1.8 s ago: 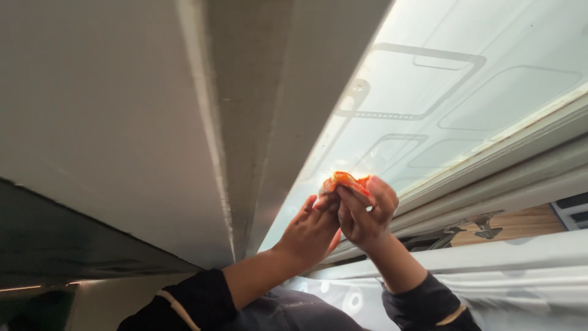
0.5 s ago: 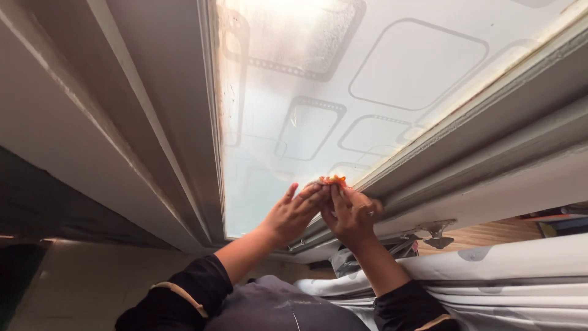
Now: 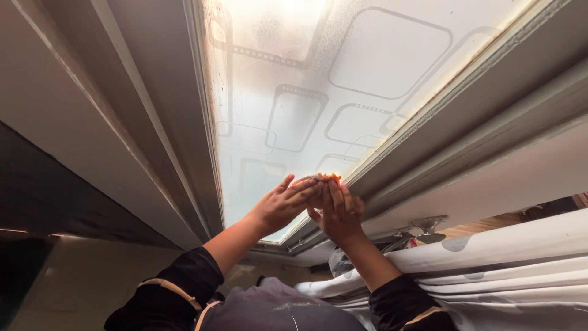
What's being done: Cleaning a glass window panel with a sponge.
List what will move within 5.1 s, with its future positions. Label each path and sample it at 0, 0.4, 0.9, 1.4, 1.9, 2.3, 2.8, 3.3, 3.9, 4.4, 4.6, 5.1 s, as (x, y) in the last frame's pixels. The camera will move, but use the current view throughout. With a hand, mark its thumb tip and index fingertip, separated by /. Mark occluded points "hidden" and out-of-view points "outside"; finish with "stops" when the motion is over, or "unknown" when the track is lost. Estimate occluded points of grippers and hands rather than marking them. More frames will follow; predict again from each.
orange and white sponge: (327, 185) (342, 167) (336, 183) (321, 194) (328, 178) (326, 177) (327, 186) (352, 172) (302, 157) (275, 158) (274, 155) (266, 145)
left hand: (303, 200)/(320, 186) (324, 181)/(343, 168) (319, 195)/(335, 181) (300, 205)/(316, 194) (307, 191)/(323, 179) (310, 190)/(327, 178) (313, 197)/(329, 187) (331, 182)/(349, 169) (284, 167)/(302, 155) (255, 172)/(270, 158) (256, 172)/(267, 157) (250, 165)/(260, 145)
right hand: (310, 200)/(326, 181) (322, 181)/(348, 160) (326, 197)/(338, 176) (318, 205)/(322, 187) (320, 193)/(328, 173) (331, 191)/(331, 173) (328, 197)/(335, 178) (342, 187)/(355, 164) (308, 171)/(307, 149) (281, 172)/(271, 152) (278, 171)/(271, 151) (272, 160)/(260, 142)

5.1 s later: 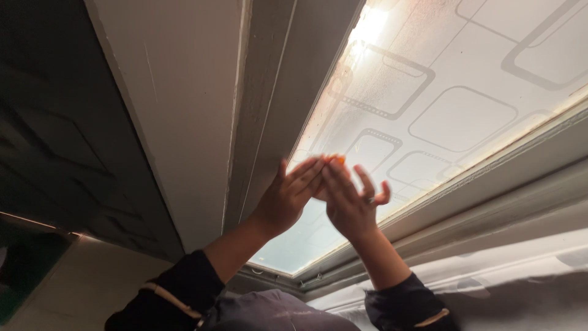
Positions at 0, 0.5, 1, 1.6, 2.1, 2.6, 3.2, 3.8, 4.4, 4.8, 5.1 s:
orange and white sponge: (328, 171) (302, 207) (339, 204) (374, 210) (386, 214) (358, 224) (345, 230) (357, 223) (338, 214) (312, 233) (331, 206)
left hand: (310, 187)/(323, 170) (288, 226)/(299, 204) (320, 224)/(335, 207) (347, 223)/(368, 214) (355, 223)/(382, 215) (335, 233)/(357, 224) (322, 232)/(345, 226) (333, 224)/(357, 218) (315, 217)/(334, 210) (292, 235)/(311, 227) (307, 213)/(325, 208)
right hand: (332, 185)/(325, 168) (316, 217)/(302, 204) (344, 219)/(338, 203) (377, 224)/(377, 205) (386, 230)/(380, 217) (363, 237)/(363, 220) (351, 239)/(349, 225) (360, 233)/(359, 218) (347, 224)/(342, 211) (327, 237)/(318, 227) (340, 215)/(332, 205)

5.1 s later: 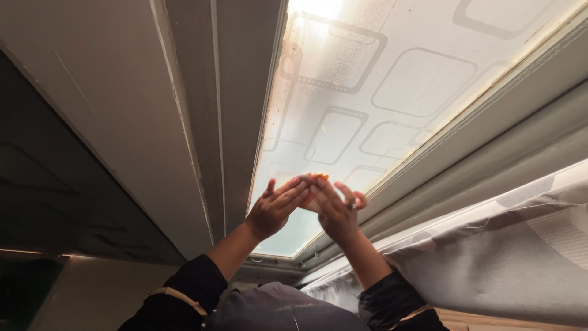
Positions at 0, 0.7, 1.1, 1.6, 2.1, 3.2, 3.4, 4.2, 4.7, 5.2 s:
orange and white sponge: (311, 188) (287, 187) (271, 200) (273, 196) (309, 205) (323, 218) (338, 206) (322, 207) (293, 221) (313, 217)
left hand: (289, 199)/(306, 191) (285, 216)/(279, 188) (284, 233)/(268, 199) (277, 215)/(274, 191) (299, 210)/(310, 202) (319, 222)/(332, 213) (331, 211)/(344, 201) (316, 214)/(327, 205) (292, 223)/(303, 217) (310, 222)/(323, 214)
right hand: (322, 196)/(313, 187) (292, 197)/(284, 185) (284, 212)/(269, 199) (288, 207)/(275, 194) (333, 214)/(334, 203) (354, 202)/(365, 202) (355, 203)/(365, 203) (356, 204)/(366, 205) (357, 206)/(366, 207) (357, 208)/(364, 213)

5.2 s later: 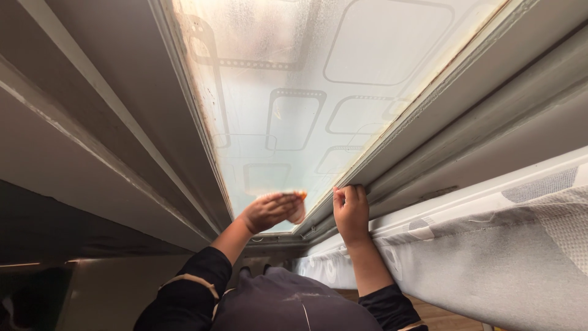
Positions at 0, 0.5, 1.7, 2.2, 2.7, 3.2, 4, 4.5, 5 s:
orange and white sponge: (290, 205) (267, 194) (307, 170) (364, 145) (272, 124) (349, 173) (251, 164) (267, 170) (263, 204)
left hand: (288, 209)/(300, 201) (264, 201)/(274, 194) (303, 176)/(315, 163) (345, 150)/(360, 134) (266, 137)/(273, 117) (338, 179)/(352, 162) (247, 175)/(243, 156) (254, 182)/(266, 164) (255, 209)/(264, 198)

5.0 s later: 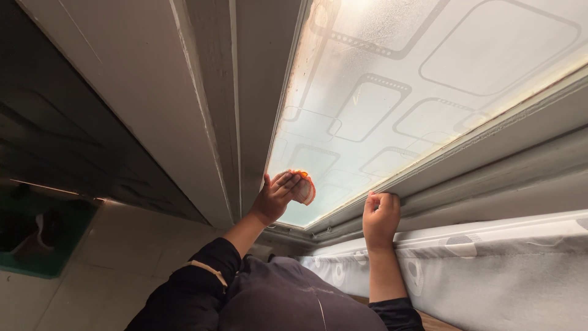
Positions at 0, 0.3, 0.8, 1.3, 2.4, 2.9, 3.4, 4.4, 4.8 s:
orange and white sponge: (299, 186) (318, 174) (308, 197) (306, 193) (325, 199) (322, 183) (309, 182) (325, 197) (291, 188)
left hand: (289, 189)/(302, 180) (304, 175)/(321, 168) (295, 197)/(317, 193) (299, 210)/(312, 192) (284, 214)/(293, 187) (279, 210)/(280, 174) (277, 208)/(276, 175) (273, 196)/(266, 174) (279, 198)/(281, 183)
right hand: (369, 193)/(373, 200) (370, 193)/(375, 200) (367, 191)/(372, 198) (309, 204)/(315, 197) (323, 196)/(341, 194) (322, 183)/(332, 185) (303, 187)/(305, 183) (321, 206)/(311, 201) (281, 197)/(275, 192)

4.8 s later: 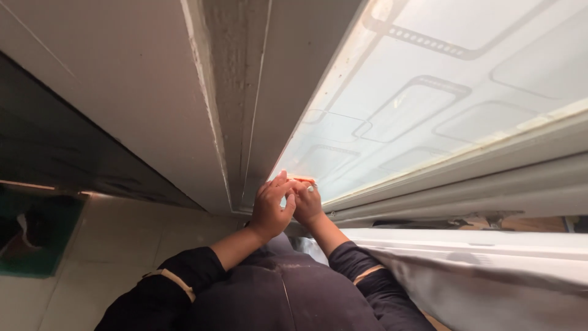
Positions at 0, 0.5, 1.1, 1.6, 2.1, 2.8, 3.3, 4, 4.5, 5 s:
orange and white sponge: (301, 183) (304, 182) (255, 164) (335, 182) (341, 178) (345, 185) (332, 185) (315, 180) (323, 177) (306, 186)
left hand: (292, 197)/(294, 181) (285, 199)/(285, 177) (252, 201)/(268, 167) (310, 201)/(311, 184) (320, 205)/(325, 180) (331, 198)/(341, 188) (327, 195)/(325, 186) (313, 187)/(331, 187) (329, 184)/(339, 182) (306, 192)/(322, 188)
right hand: (290, 193)/(285, 188) (295, 187)/(299, 189) (244, 187)/(236, 186) (319, 196)/(313, 191) (336, 200)/(325, 192) (339, 203)/(336, 201) (342, 197)/(336, 195) (360, 192)/(355, 189) (367, 170)/(359, 166) (371, 170)/(364, 166)

